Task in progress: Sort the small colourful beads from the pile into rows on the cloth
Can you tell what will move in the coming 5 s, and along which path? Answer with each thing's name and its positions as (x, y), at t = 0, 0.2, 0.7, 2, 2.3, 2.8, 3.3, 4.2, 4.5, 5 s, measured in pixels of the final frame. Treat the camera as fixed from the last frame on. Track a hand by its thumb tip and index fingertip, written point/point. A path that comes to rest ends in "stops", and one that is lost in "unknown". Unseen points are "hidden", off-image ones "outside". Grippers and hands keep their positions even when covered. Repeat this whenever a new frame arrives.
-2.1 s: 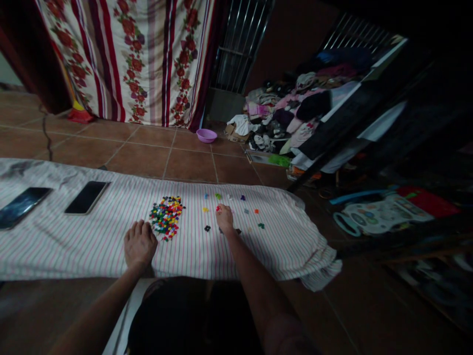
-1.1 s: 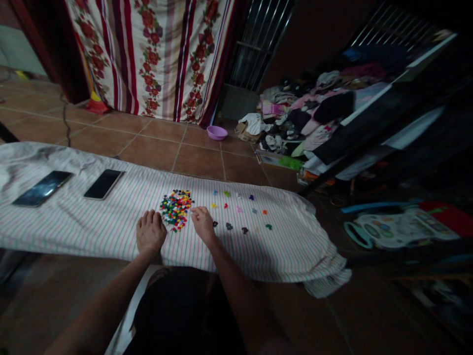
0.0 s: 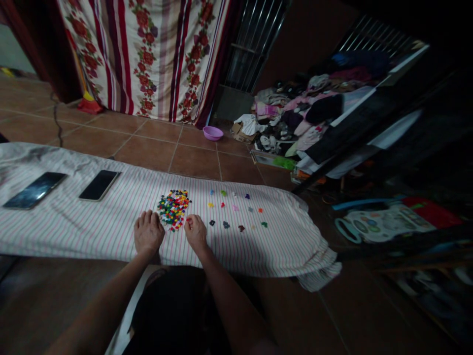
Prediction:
small red bead: (187, 220) (189, 218) (211, 208) (224, 205) (223, 205) (223, 205) hidden hidden hidden hidden
right hand: (188, 223)/(185, 220) (191, 222)/(187, 219) (212, 211)/(207, 207) (226, 209)/(225, 208) (227, 208)/(224, 208) (204, 210)/(199, 207) (185, 218)/(181, 214) (182, 208)/(175, 205) (181, 209)/(176, 206) (181, 208)/(180, 208)

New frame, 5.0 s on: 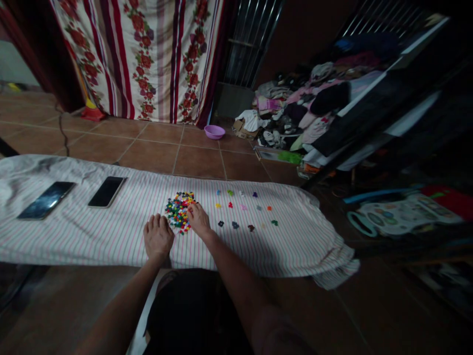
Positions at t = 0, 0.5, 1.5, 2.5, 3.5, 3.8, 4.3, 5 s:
small orange bead: (188, 208) (194, 205) (229, 206) (271, 210) stops
right hand: (189, 211)/(187, 210) (194, 207)/(192, 207) (228, 207)/(226, 205) (274, 212)/(271, 211) (268, 205)/(264, 204) (237, 200)/(231, 198) (196, 212)/(190, 211) (192, 216)/(190, 215)

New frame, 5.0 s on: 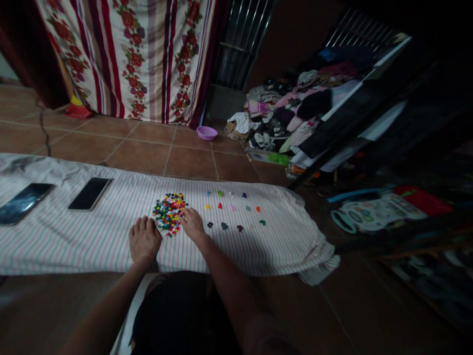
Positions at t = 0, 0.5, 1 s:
small dark red bead: hidden (184, 214) (193, 208)
right hand: (181, 218)/(180, 216) (186, 218)/(182, 216) (193, 211)/(191, 209)

